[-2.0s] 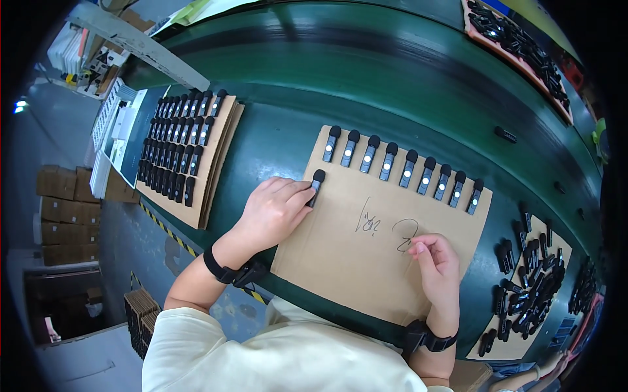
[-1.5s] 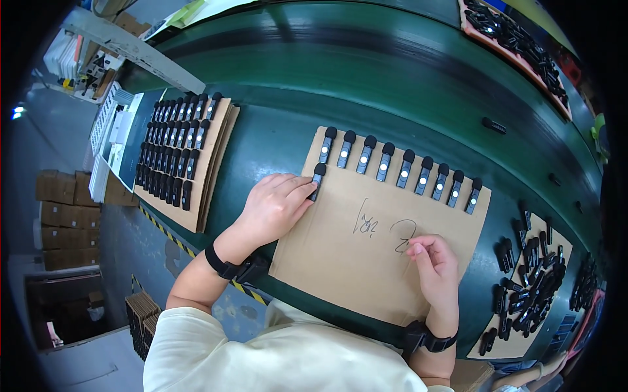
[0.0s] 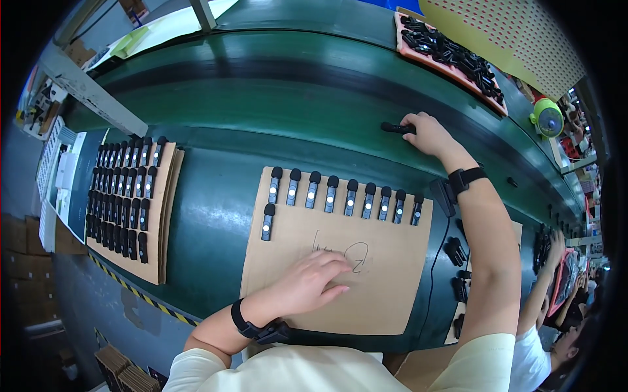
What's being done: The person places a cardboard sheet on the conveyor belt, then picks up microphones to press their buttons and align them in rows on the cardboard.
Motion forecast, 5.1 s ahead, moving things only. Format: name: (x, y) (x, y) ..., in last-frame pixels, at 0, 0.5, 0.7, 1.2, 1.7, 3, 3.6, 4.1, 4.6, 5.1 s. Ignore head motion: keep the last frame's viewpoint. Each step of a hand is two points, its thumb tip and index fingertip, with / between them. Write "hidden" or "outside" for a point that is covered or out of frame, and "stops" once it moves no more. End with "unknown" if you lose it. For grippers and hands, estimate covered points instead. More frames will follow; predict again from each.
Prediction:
black clip-on microphone: (397, 128) (371, 204) (357, 278) (345, 291) (337, 292) (310, 253) (285, 233) (286, 224) stops
black clip-on microphone: (464, 173) (464, 173) (464, 173) (464, 173) (464, 173) (464, 173) (464, 173) (464, 173) (382, 127) (348, 159)
left hand: (343, 288)/(348, 270) (341, 293)/(348, 270) (333, 290)/(337, 257) (329, 294)/(329, 272) (332, 292)/(336, 275) (324, 297)/(302, 290) (325, 306)/(299, 297) (326, 303)/(298, 297) (321, 300)/(295, 292) (320, 291)/(304, 276)
right hand: (408, 133)/(408, 124) (394, 198)/(387, 186) (379, 268)/(372, 254) (363, 291)/(363, 273) (356, 294)/(361, 277) (330, 261)/(325, 245) (299, 255)/(291, 244) (301, 244)/(295, 230) (390, 132)/(391, 118) (369, 170)/(365, 161)

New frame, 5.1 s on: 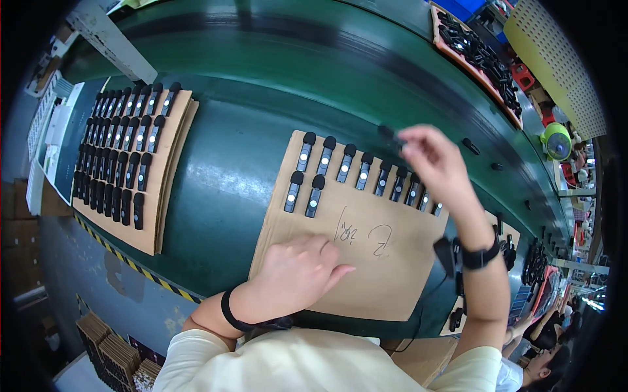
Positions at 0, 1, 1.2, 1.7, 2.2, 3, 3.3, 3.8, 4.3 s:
black clip-on microphone: (392, 137) (380, 276) (378, 276) (374, 275) (366, 256) (333, 206) stops
black clip-on microphone: (498, 167) (498, 167) (498, 167) (498, 167) (498, 167) (498, 167) (498, 167) (450, 127) (426, 100)
left hand: (341, 271)/(327, 255) (355, 279)/(359, 257) (353, 274)/(361, 256) (353, 274)/(359, 257) (348, 264)/(341, 248) (334, 276)/(316, 267) (336, 275)/(316, 265) (337, 271)/(314, 265) (337, 268)/(313, 265)
right hand: (406, 153)/(401, 143) (360, 278)/(372, 256) (360, 275)/(371, 256) (361, 274)/(370, 258) (360, 259)/(371, 247) (332, 230)/(330, 219) (340, 224)/(339, 211) (448, 139)/(449, 125) (428, 109)/(427, 96)

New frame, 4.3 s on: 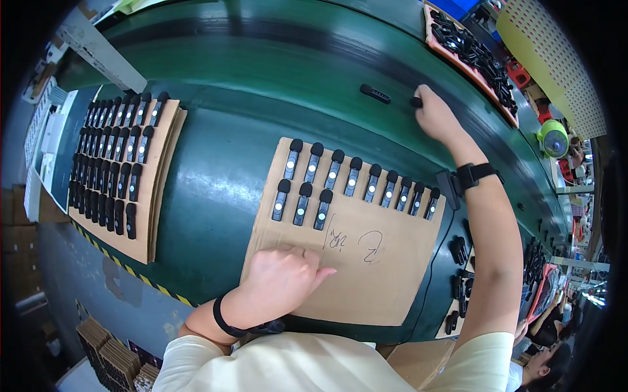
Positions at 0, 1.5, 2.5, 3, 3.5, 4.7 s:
black clip-on microphone: (375, 93) (351, 276) (351, 283) (350, 240) (338, 228) (341, 215)
black clip-on microphone: (417, 102) (409, 317) (399, 314) (371, 282) (345, 272) (362, 285)
left hand: (327, 275)/(302, 272) (345, 286)/(351, 268) (342, 287)/(351, 273) (334, 267)/(329, 253) (328, 281)/(322, 265) (345, 289)/(348, 267)
right hand: (421, 110)/(419, 97) (362, 290)/(374, 274) (354, 294)/(363, 280) (356, 255)/(357, 238) (341, 252)/(340, 237) (348, 290)/(358, 270)

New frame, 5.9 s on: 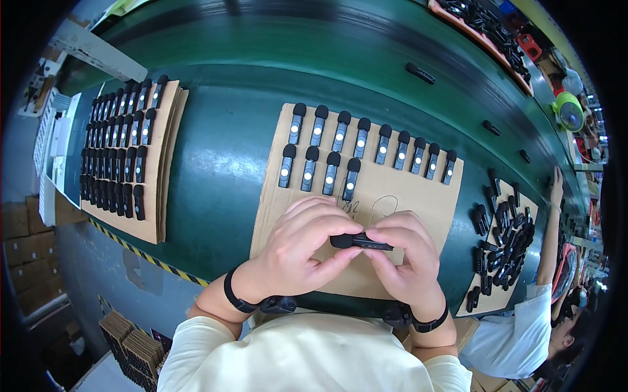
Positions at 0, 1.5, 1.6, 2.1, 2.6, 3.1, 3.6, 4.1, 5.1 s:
black clip-on microphone: (361, 241) (374, 185) stops
black clip-on microphone: (420, 73) (420, 73) (420, 73) (420, 73) (335, 37) (329, 96) (387, 248) (380, 259) (378, 254)
black clip-on microphone: (492, 127) (492, 127) (492, 127) (454, 98) (354, 37) (398, 101) (439, 272) (434, 297) (429, 287)
left hand: (354, 249)/(357, 229) (351, 252)/(342, 236) (350, 252)/(341, 236) (351, 247)/(341, 234) (353, 246)/(343, 236) (352, 241)/(346, 226) (359, 255)/(366, 228) (361, 262)/(365, 237) (358, 255)/(363, 236)
right hand: (365, 250)/(372, 234) (413, 187)/(415, 170) (422, 178)/(425, 161) (457, 105)/(453, 90) (359, 50)/(358, 37) (377, 115)/(366, 105) (386, 253)/(386, 233) (374, 259)/(380, 244) (370, 258)/(378, 244)

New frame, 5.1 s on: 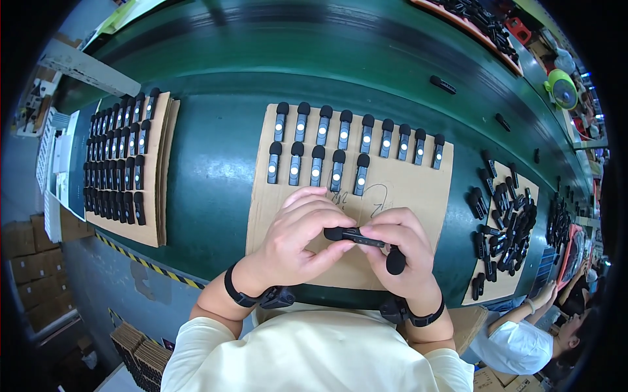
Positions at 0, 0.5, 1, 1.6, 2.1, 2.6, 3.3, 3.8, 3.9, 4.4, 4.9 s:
black clip-on microphone: (354, 236) (373, 209) (378, 192) (379, 178) stops
black clip-on microphone: (395, 260) (394, 239) (384, 228) (380, 224) (363, 238) (354, 236) (354, 239) (357, 237) (366, 228) (396, 196) (397, 180)
right hand: (360, 246)/(364, 230) (377, 222)/(381, 207) (381, 217)/(382, 209) (376, 215)/(375, 199) (360, 251)/(362, 226) (357, 246)/(363, 221) (361, 244)/(364, 228) (366, 245)/(364, 229) (374, 237)/(374, 221) (400, 218)/(401, 211) (400, 207)/(402, 200)

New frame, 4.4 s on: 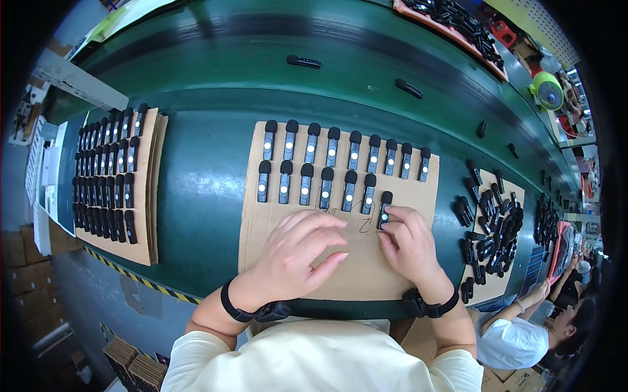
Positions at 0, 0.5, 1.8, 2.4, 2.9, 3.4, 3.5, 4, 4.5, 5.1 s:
black clip-on microphone: (385, 210) (385, 194) stops
black clip-on microphone: (303, 62) (303, 62) (244, 58) (381, 221) (383, 240) (374, 251) (374, 250) (378, 250) (400, 216) (397, 206)
black clip-on microphone: (409, 88) (409, 88) (366, 61) (460, 228) (449, 251) (439, 257) (438, 258) (437, 264) (428, 242) (407, 238)
left hand: (342, 255)/(338, 244) (339, 255)/(336, 245) (237, 64)/(233, 60) (355, 233)/(357, 215) (372, 254)/(375, 231) (370, 260)/(376, 240) (372, 260)/(379, 240) (371, 254)/(379, 239) (370, 250)/(371, 234) (365, 259)/(362, 244)
right hand: (389, 230)/(390, 224) (388, 220)/(391, 213) (377, 82)/(375, 73) (425, 224)/(421, 199) (399, 252)/(402, 231) (388, 263)/(396, 242) (387, 263)/(396, 243) (386, 261)/(399, 242) (407, 230)/(409, 212) (400, 230)/(400, 214)

